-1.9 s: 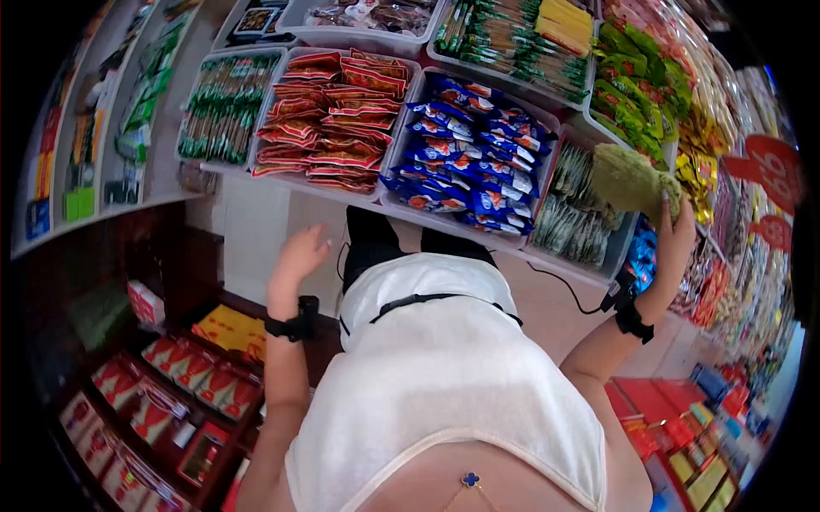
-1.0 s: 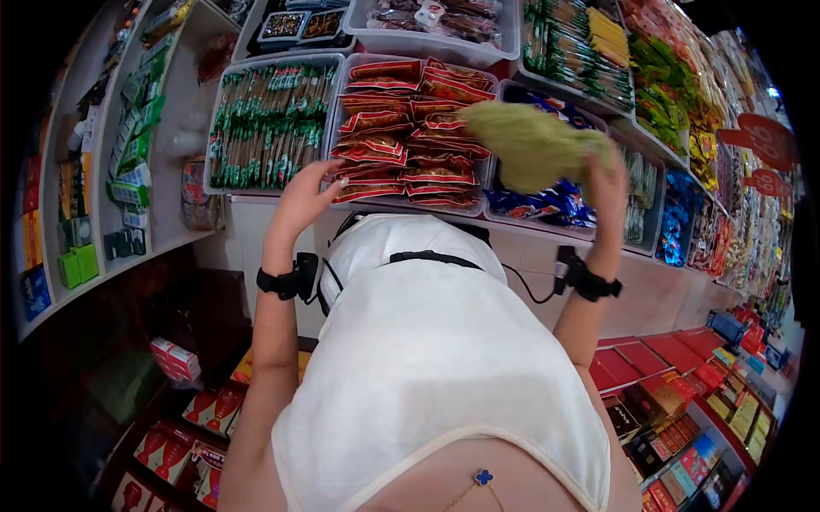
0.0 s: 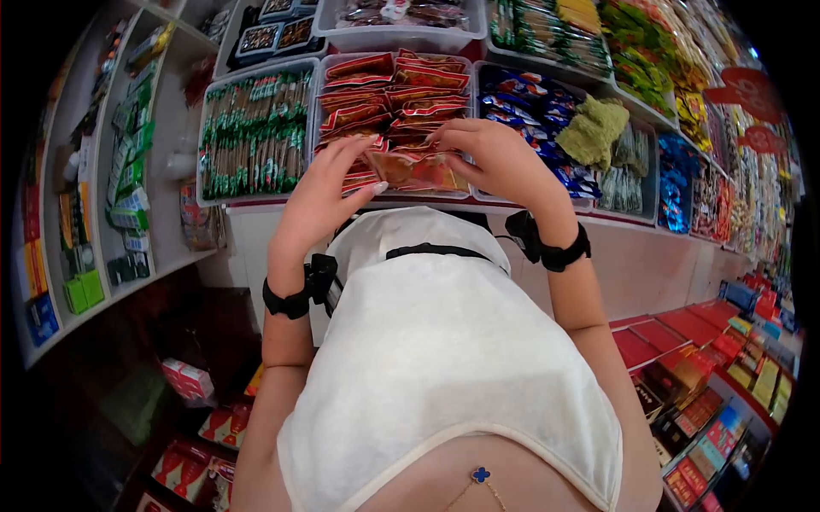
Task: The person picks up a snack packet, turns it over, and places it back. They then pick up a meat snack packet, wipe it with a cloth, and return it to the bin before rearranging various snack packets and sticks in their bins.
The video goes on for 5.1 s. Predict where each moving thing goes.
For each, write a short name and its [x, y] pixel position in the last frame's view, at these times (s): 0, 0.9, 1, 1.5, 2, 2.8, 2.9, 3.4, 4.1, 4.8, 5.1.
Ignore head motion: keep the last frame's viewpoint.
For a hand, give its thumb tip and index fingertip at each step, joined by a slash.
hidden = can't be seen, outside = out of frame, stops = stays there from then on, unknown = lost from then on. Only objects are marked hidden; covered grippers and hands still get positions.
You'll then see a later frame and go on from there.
red and gold snack packet: [415, 169] [402, 162] [405, 169] [406, 177] [411, 177] [410, 190] [411, 191] [429, 185] [419, 154] [416, 150] [414, 149]
left hand: [372, 185]/[372, 138] [365, 147]/[361, 154] [378, 148]/[368, 160] [375, 148]/[359, 170] [392, 165]/[385, 165] [407, 190]/[406, 166] [409, 191]/[407, 169] [419, 217]/[417, 190] [413, 184]/[410, 173] stops
right hand: [449, 156]/[445, 148] [418, 156]/[419, 161] [418, 165]/[422, 167] [432, 162]/[433, 176] [434, 175]/[446, 177] [432, 184]/[444, 184] [431, 185]/[442, 185] [446, 163]/[450, 171] [445, 213]/[441, 206] stops

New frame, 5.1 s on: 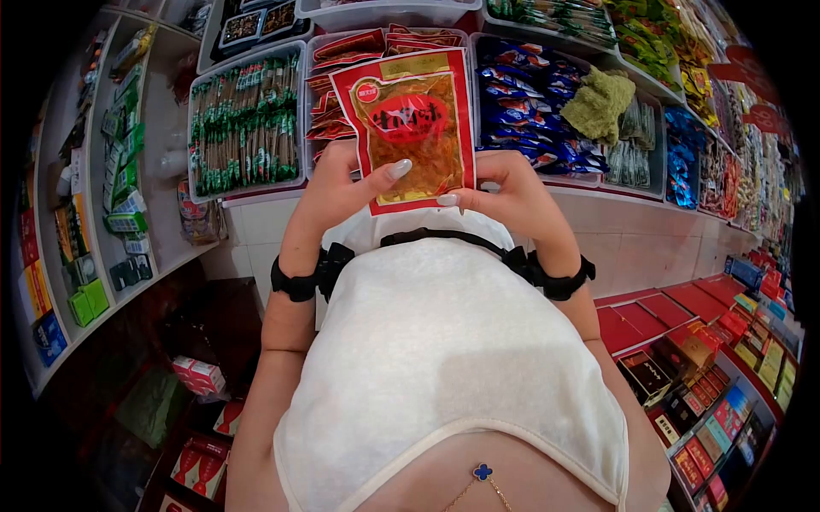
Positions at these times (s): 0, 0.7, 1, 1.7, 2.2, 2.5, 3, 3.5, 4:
red and gold snack packet: [410, 129] [403, 126] [412, 131] [400, 121] [429, 157] [446, 164] [452, 181] [439, 177] [453, 174]
left hand: [406, 168]/[407, 152] [405, 164]/[404, 148] [408, 173]/[397, 161] [404, 158]/[400, 141] [411, 190]/[410, 175] [429, 199]/[430, 181] [453, 174]/[450, 161] [445, 157]/[436, 154] [453, 180]/[446, 159]
right hand: [445, 202]/[448, 193] [444, 192]/[441, 173] [445, 179]/[442, 165] [460, 147]/[445, 149] [435, 191]/[424, 160] [445, 180]/[432, 138] [449, 204]/[438, 159] [445, 201]/[436, 152] [459, 191]/[450, 153]

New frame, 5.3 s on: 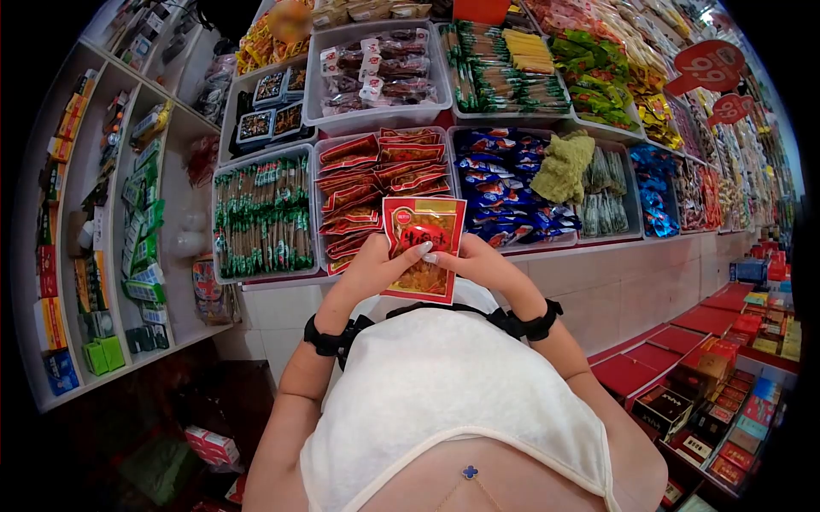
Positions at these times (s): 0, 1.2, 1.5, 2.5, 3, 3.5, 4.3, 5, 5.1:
green cleaning cloth: [564, 168] [564, 168] [564, 168] [563, 163] [577, 160] [528, 211] [518, 238] [487, 235] [484, 234]
red and gold snack packet: [423, 248] [404, 226] [405, 226] [338, 211] [334, 220] [413, 222] hidden hidden hidden
left hand: [425, 249]/[423, 239] [404, 228]/[403, 220] [405, 227]/[401, 222] [320, 194]/[324, 192] [320, 206]/[321, 207] [418, 237]/[422, 227] [438, 231]/[450, 215] [395, 233]/[391, 230] [396, 231]/[393, 229]
right hand: [429, 258]/[421, 252] [419, 270]/[422, 278] [421, 267]/[425, 282] [542, 159]/[557, 127] [596, 177]/[596, 158] [562, 217]/[558, 201] [548, 245]/[544, 227] [431, 243]/[431, 225] [428, 236]/[430, 223]

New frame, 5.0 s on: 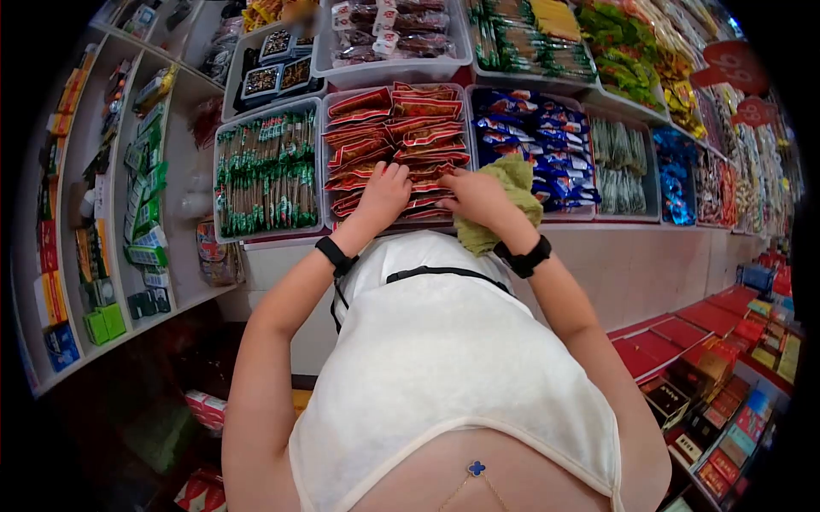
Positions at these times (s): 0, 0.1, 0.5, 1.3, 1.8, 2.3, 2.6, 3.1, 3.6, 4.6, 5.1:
left hand: [405, 191]/[402, 188] [407, 188]/[404, 187] [418, 190]/[419, 187] [409, 197]/[411, 187] [408, 193]/[424, 175] [402, 195]/[417, 179] [416, 202]/[432, 180] [424, 212]/[435, 171] [401, 207]/[410, 168] [297, 197]/[272, 173] [296, 197]/[271, 173]
right hand: [444, 203]/[445, 184] [441, 195]/[444, 182] [454, 188]/[455, 190] [452, 191]/[444, 169] [457, 179]/[452, 164] [462, 186]/[459, 178] [464, 184]/[463, 181] [450, 205]/[450, 184] [448, 192]/[459, 186] [505, 190]/[511, 193] [504, 193]/[511, 196]

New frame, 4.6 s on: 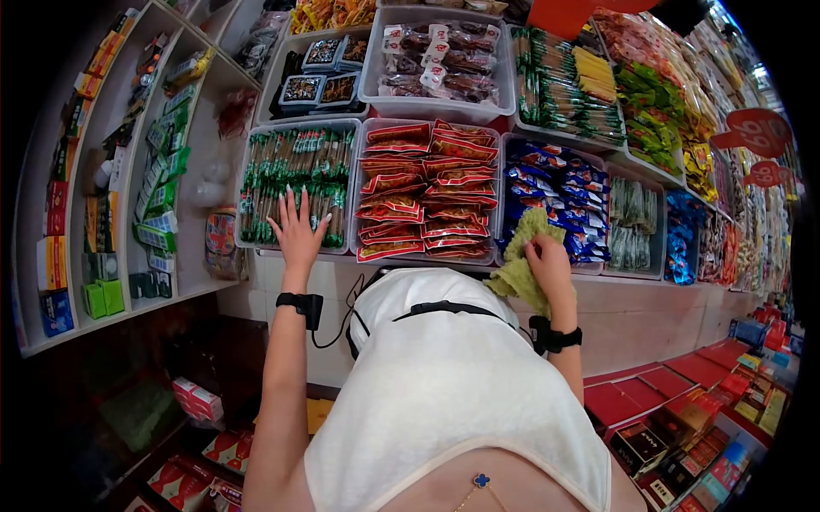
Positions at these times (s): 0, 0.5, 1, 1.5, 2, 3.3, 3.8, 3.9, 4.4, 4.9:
green cleaning cloth: [525, 260] [527, 265] [535, 192] [535, 192] [535, 192] [566, 220] [547, 223] [576, 219] [614, 325] [470, 259]
clear meat snack packet with white top: hidden hidden hidden [469, 53] [457, 39] [501, 237] [507, 250] [515, 259] [519, 264] [456, 186]
left hand: [326, 217]/[305, 189] [325, 216]/[304, 189] [323, 219]/[304, 191] [327, 219]/[305, 188] [326, 218]/[303, 187] [500, 255]/[515, 202] [508, 271]/[507, 226] [515, 284]/[513, 228] [506, 295]/[517, 233] [434, 184]/[452, 168]
right hand: [527, 245]/[532, 247] [526, 247]/[532, 250] [542, 151]/[553, 125] [458, 61]/[458, 46] [450, 42]/[463, 35] [581, 197]/[583, 193] [568, 205]/[587, 188] [593, 204]/[610, 190] [627, 332]/[636, 300] [488, 316]/[468, 283]

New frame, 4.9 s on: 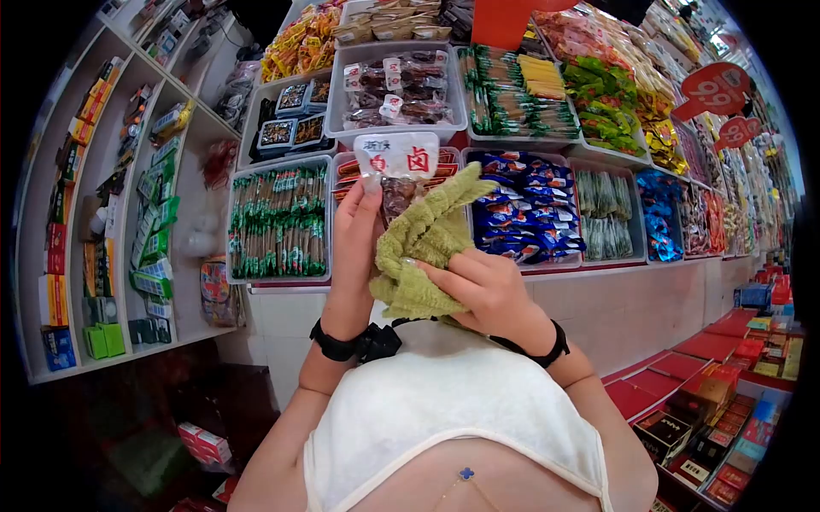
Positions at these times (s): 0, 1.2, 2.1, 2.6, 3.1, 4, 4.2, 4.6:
green cleaning cloth: [423, 248] [446, 266] [495, 253] [511, 256] [506, 250] [533, 190] stops
clear meat snack packet with white top: [398, 186] [414, 219] [434, 213] [443, 218] [440, 220] [404, 143] [399, 106] [413, 66]
left hand: [377, 185]/[395, 172] [336, 204]/[389, 199] [386, 193]/[403, 198] [382, 194]/[404, 194] [398, 204]/[413, 198] [380, 138]/[385, 143] [372, 108]/[376, 113] [378, 78]/[377, 67]
right hand: [450, 300]/[419, 265] [441, 261]/[441, 221] [505, 228]/[502, 214] [515, 236]/[514, 215] [508, 240]/[510, 212] [473, 163]/[478, 137] [432, 113]/[433, 91] [441, 69]/[440, 56]

